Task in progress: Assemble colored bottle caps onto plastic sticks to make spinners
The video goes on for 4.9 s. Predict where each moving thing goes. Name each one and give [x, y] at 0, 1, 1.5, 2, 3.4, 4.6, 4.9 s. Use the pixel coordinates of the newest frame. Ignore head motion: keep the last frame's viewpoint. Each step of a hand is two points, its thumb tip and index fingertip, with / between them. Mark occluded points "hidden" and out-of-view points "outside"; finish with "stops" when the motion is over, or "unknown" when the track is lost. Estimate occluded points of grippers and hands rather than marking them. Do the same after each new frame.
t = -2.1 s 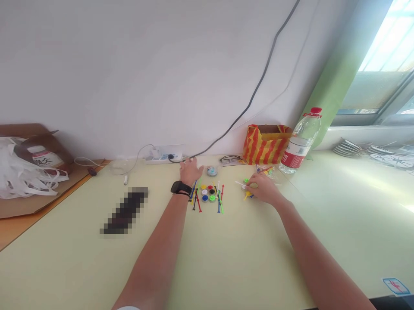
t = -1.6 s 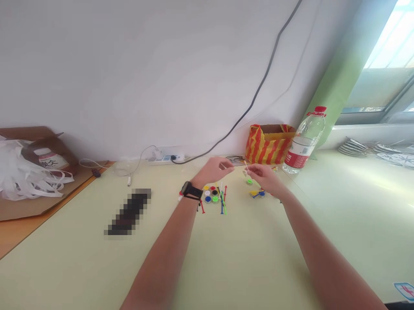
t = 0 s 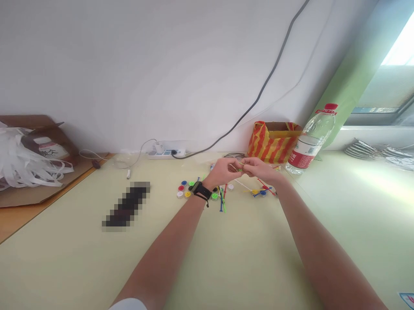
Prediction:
blue cap: [263, 192] [263, 192] [263, 192] [263, 192] [263, 192] [261, 181] [252, 168]
blue plastic stick: [259, 195] [259, 195] [259, 195] [259, 195] [259, 195] [263, 183] [251, 172]
green cap: [240, 167] [241, 187] stops
green plastic stick: [243, 165] [249, 185] stops
yellow cap: [255, 192] [264, 187] [245, 172] [241, 170] [234, 192] stops
yellow plastic stick: [254, 190] [265, 184] [246, 169] [246, 168] [255, 186] stops
red cap: [265, 187] [265, 187] [265, 187] [265, 187] [243, 166] [242, 193] [242, 193]
red plastic stick: [267, 188] [267, 188] [267, 188] [267, 188] [247, 165] [258, 187] [258, 187]
left hand: [244, 174]/[242, 172] [235, 191]/[236, 187] [244, 180]/[245, 171] [243, 183]/[241, 182] [250, 176]/[247, 176] [250, 190]/[247, 179] [254, 176]/[251, 173]
right hand: [243, 168]/[243, 171] [269, 190]/[264, 186] [247, 174]/[247, 171] [245, 176]/[243, 175] [249, 169]/[247, 170] [261, 184]/[262, 183] [252, 175]/[249, 172]

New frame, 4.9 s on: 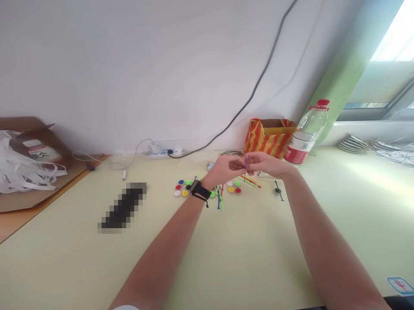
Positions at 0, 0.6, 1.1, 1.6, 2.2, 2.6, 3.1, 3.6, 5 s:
black cap: [277, 191] [277, 191] [277, 191] [251, 168] [240, 166] [244, 200] [238, 197] stops
black plastic stick: [279, 190] [279, 190] [277, 190] [253, 172] [244, 165] [244, 178] [245, 192] stops
blue cap: [246, 164] [234, 198] [230, 197] stops
blue plastic stick: [245, 169] [246, 178] [247, 186] stops
left hand: [249, 173]/[247, 170] [235, 207]/[236, 201] [242, 182]/[238, 180] [249, 175]/[248, 171] [245, 175]/[243, 174] [244, 207]/[246, 204] [233, 204]/[239, 188] [244, 201]/[245, 186] [133, 176]/[159, 171]
right hand: [247, 172]/[245, 169] [260, 182]/[264, 178] [272, 188]/[274, 185] [252, 171]/[251, 172] [245, 168]/[243, 168] [246, 182]/[244, 179] [244, 187]/[244, 180] [246, 191]/[248, 191] [275, 169]/[255, 169]

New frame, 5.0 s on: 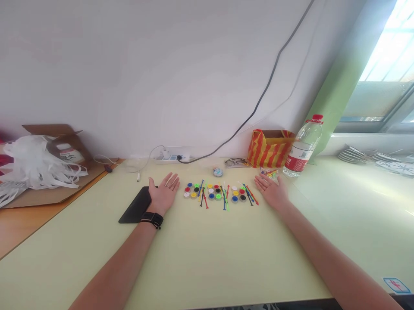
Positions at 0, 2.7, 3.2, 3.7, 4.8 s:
black cap: [243, 197] [243, 197] [244, 196] [245, 195] [222, 211]
black plastic stick: [248, 195] hidden [250, 195] [250, 193] [226, 214]
right hand: [277, 174]/[258, 174] [245, 195]/[245, 197] [246, 199]/[242, 198] [245, 198]/[246, 199] [227, 217]/[222, 214]

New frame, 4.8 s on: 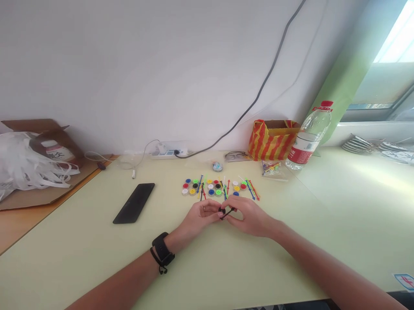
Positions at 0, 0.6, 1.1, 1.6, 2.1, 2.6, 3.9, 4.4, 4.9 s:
black cap: [222, 211] [219, 206] [219, 208] [218, 211] [219, 206] [216, 201] [217, 204] [222, 210] [223, 210]
black plastic stick: [227, 213] [219, 202] [214, 212] [213, 216] [219, 207] [217, 206] [219, 205] [222, 212] [221, 206]
left hand: [224, 213]/[225, 209] [224, 214]/[222, 204] [224, 214]/[224, 207] [223, 216]/[221, 214] [217, 207]/[219, 200] [214, 202]/[215, 197] [214, 203]/[218, 198] [221, 212]/[223, 207] [223, 213]/[222, 211]
right hand: [228, 216]/[223, 213] [231, 208]/[217, 192] [227, 212]/[219, 203] [227, 212]/[225, 213] [231, 202]/[225, 186] [234, 198]/[252, 213] [229, 207]/[236, 216] [226, 215]/[227, 211] [228, 212]/[235, 219]

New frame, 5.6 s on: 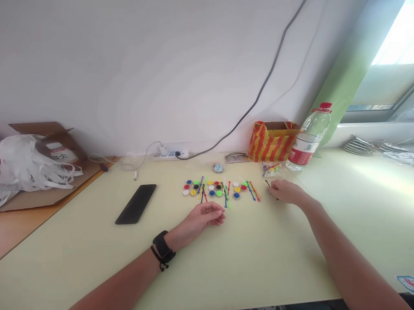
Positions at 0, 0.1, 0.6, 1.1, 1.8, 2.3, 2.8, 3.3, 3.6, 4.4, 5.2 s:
blue cap: [236, 195] [236, 195] [236, 195] [236, 195] [236, 195] [237, 199] [225, 220] [219, 208] [219, 208] [219, 211] [223, 210]
blue plastic stick: [252, 192] [252, 192] [251, 192] [252, 185] [243, 194] [244, 198] [230, 217] [223, 198] [221, 203] [214, 215] [223, 214]
left hand: [223, 212]/[224, 215] [223, 212]/[224, 215] [224, 213]/[224, 215] [224, 213]/[224, 216] [224, 212]/[224, 215] [223, 212]/[224, 209] [229, 227]/[231, 212] [225, 216]/[225, 205] [224, 215]/[224, 204] [226, 217]/[226, 210] [221, 211]/[222, 207]
right hand: [270, 188]/[278, 194] [270, 188]/[278, 192] [255, 191]/[252, 194] [254, 186]/[254, 188] [244, 199]/[235, 195] [239, 201]/[239, 202] [229, 221]/[227, 220] [233, 205]/[224, 208] [231, 208]/[218, 199] [227, 214]/[226, 211] [230, 206]/[225, 201]

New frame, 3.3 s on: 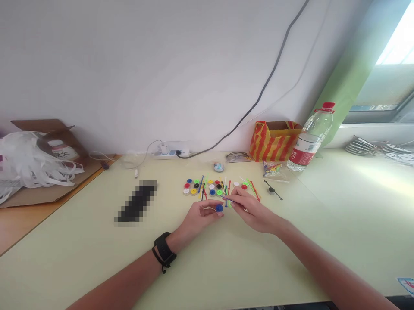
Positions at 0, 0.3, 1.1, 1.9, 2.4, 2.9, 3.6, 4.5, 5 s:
blue cap: [219, 208] [219, 207] [220, 210] [223, 209] [220, 205] [222, 207] [224, 210] [268, 183] [269, 184]
blue plastic stick: [224, 197] [221, 202] [214, 214] [224, 213] [221, 205] [224, 210] [222, 209] [268, 184] [265, 182]
left hand: [225, 216]/[225, 204] [225, 214]/[224, 203] [227, 216]/[226, 210] [222, 210]/[222, 206] [219, 206]/[219, 201] [220, 207]/[221, 202] [223, 211]/[224, 206] stops
right hand: [233, 204]/[224, 207] [232, 207]/[219, 199] [227, 213]/[226, 210] [230, 205]/[226, 200] [230, 204]/[241, 222] [229, 206]/[235, 213] [228, 213]/[233, 215] [270, 185]/[275, 190] [270, 187]/[275, 191]

